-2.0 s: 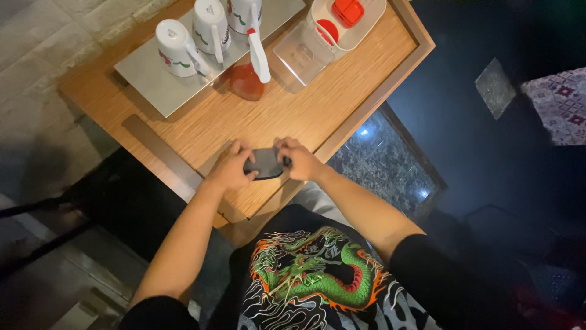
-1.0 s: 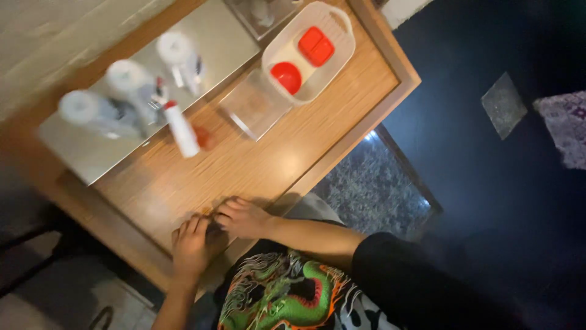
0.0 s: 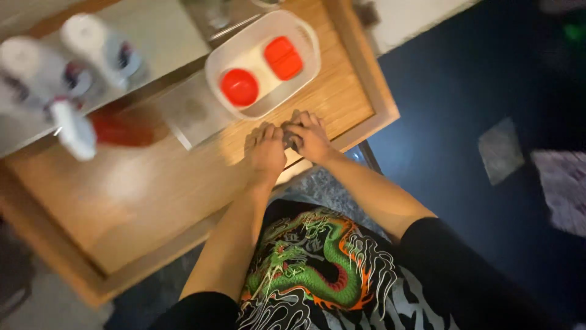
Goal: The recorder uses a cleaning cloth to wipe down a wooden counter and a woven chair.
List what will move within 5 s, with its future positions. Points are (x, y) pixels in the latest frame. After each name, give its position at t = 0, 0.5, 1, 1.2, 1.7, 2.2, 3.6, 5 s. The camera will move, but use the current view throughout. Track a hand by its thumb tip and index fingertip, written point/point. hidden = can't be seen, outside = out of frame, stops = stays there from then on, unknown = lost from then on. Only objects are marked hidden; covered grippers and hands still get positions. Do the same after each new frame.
dark gray cleaning cloth: (289, 138) (168, 243) (187, 223) (186, 226) (345, 122) (367, 112) (352, 82) (291, 117)
left hand: (281, 142)/(277, 131) (163, 269)/(138, 267) (185, 272)/(169, 267) (167, 228)/(161, 224) (227, 184)/(216, 180) (229, 188)/(215, 187) (224, 183)/(211, 182) (220, 192)/(212, 183)
right hand: (293, 139)/(284, 127) (184, 241)/(171, 229) (197, 234)/(184, 213) (198, 224)/(189, 206) (348, 126)/(344, 110) (381, 99)/(389, 91) (354, 70)/(361, 53) (290, 102)/(296, 84)

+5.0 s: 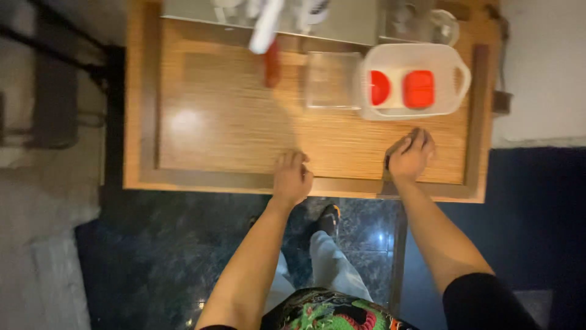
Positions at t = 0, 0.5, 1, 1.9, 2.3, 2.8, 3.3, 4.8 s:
dark gray cleaning cloth: (397, 150) (260, 130) (166, 74) (171, 72) (185, 54) (223, 127) (163, 80) (128, 9)
left hand: (305, 170)/(303, 159) (180, 153)/(175, 148) (173, 148)/(142, 131) (178, 149)/(150, 132) (177, 149)/(148, 133) (180, 151)/(150, 134) (177, 150)/(147, 132) (175, 149)/(150, 133)
right hand: (407, 137)/(421, 127) (251, 137)/(261, 114) (161, 83)/(170, 66) (171, 90)/(172, 64) (185, 70)/(186, 43) (229, 142)/(220, 118) (167, 86)/(167, 63) (131, 21)/outside

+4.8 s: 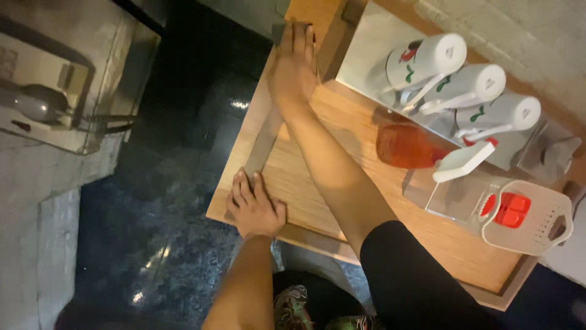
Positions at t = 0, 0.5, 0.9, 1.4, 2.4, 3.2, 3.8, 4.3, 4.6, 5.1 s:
dark gray cleaning cloth: (282, 37) (242, 140) (261, 243) (320, 244) (511, 305) (530, 303) (577, 185) (526, 278) (558, 252) (584, 171)
left hand: (276, 199)/(254, 174) (253, 221)/(241, 198) (149, 245)/(141, 234) (256, 256)/(258, 248) (436, 269)/(444, 252) (431, 269)/(434, 248) stops
right hand: (279, 49)/(290, 23) (248, 152)/(247, 125) (248, 247)/(222, 228) (317, 254)/(321, 232) (501, 307)/(519, 307) (533, 313)/(547, 315) (568, 191)/outside (517, 282)/(542, 273) (548, 258)/(575, 250) (577, 179)/outside

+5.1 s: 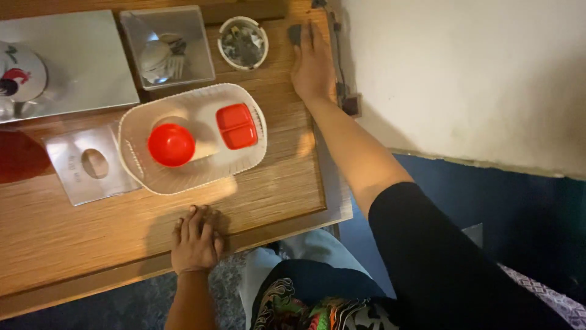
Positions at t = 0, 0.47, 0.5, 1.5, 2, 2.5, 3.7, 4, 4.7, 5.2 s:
dark gray cleaning cloth: (297, 36) (319, 142) (319, 149) (340, 114) (339, 140) (326, 162) (295, 83) (290, 132) (145, 222) outside
left hand: (218, 234)/(214, 211) (217, 238)/(215, 217) (217, 238)/(216, 217) (216, 235)/(214, 215) (218, 235)/(216, 214) (218, 236)/(215, 213) (219, 238)/(215, 214) (222, 239)/(217, 213) (52, 264)/(44, 260) outside
right hand: (300, 48)/(308, 21) (317, 152)/(330, 131) (319, 160)/(332, 139) (336, 127)/(331, 103) (337, 159)/(337, 125) (326, 171)/(322, 152) (294, 99)/(286, 67) (284, 152)/(286, 120) (156, 239)/(136, 223) outside

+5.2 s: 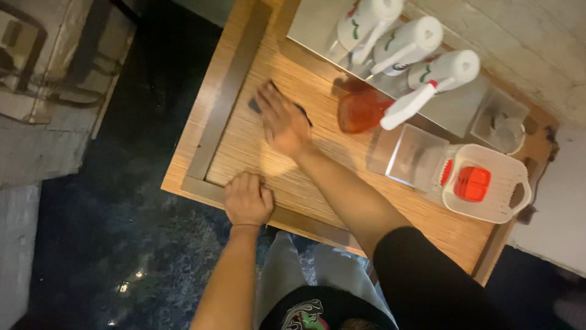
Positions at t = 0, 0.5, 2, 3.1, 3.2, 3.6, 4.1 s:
dark gray cleaning cloth: (266, 103) (252, 144) (369, 217) (271, 115) (292, 155) (423, 234) (457, 260)
left hand: (266, 187)/(261, 182) (268, 190)/(261, 181) (261, 185)/(259, 180) (262, 186)/(258, 179) (261, 187)/(256, 181) (271, 199)/(265, 190) (388, 278)/(384, 258)
right hand: (267, 119)/(259, 94) (260, 153)/(241, 140) (366, 228)/(358, 212) (266, 130)/(268, 118) (288, 168)/(291, 158) (419, 250)/(416, 238) (457, 274)/(462, 260)

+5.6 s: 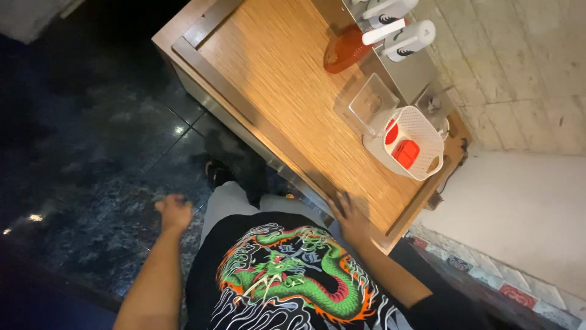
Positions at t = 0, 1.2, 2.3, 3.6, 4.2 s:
dark gray cleaning cloth: (339, 203) (363, 222) (186, 54) (187, 0) outside
left hand: (191, 201)/(179, 193) (285, 230)/(276, 207) (125, 206)/(123, 202) (188, 10)/outside outside
right hand: (340, 218)/(327, 198) (361, 239)/(353, 224) (192, 79)/(172, 52) (233, 56)/(243, 56) (233, 60)/(252, 61)

